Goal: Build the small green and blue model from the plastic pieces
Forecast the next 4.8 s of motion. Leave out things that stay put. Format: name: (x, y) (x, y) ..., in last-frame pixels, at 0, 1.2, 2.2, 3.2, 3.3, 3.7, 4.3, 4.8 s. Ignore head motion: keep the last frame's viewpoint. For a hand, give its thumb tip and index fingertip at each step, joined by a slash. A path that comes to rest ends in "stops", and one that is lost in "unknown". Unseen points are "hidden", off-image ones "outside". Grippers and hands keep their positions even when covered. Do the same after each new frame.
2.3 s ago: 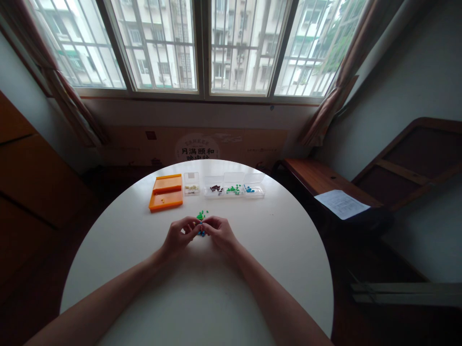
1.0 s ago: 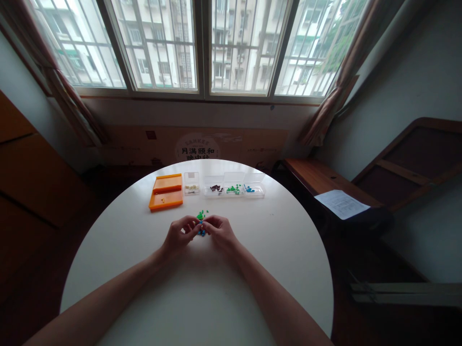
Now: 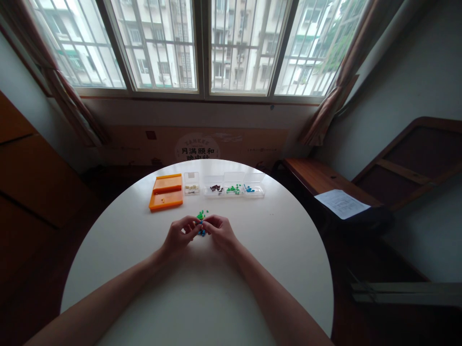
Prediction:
right hand: (203, 223)/(202, 223) (203, 223)/(202, 223) (258, 191)/(259, 194) (219, 224)/(211, 218) (218, 224)/(210, 218) (215, 224)/(206, 219) (216, 222)/(208, 221) (218, 220)/(214, 219)

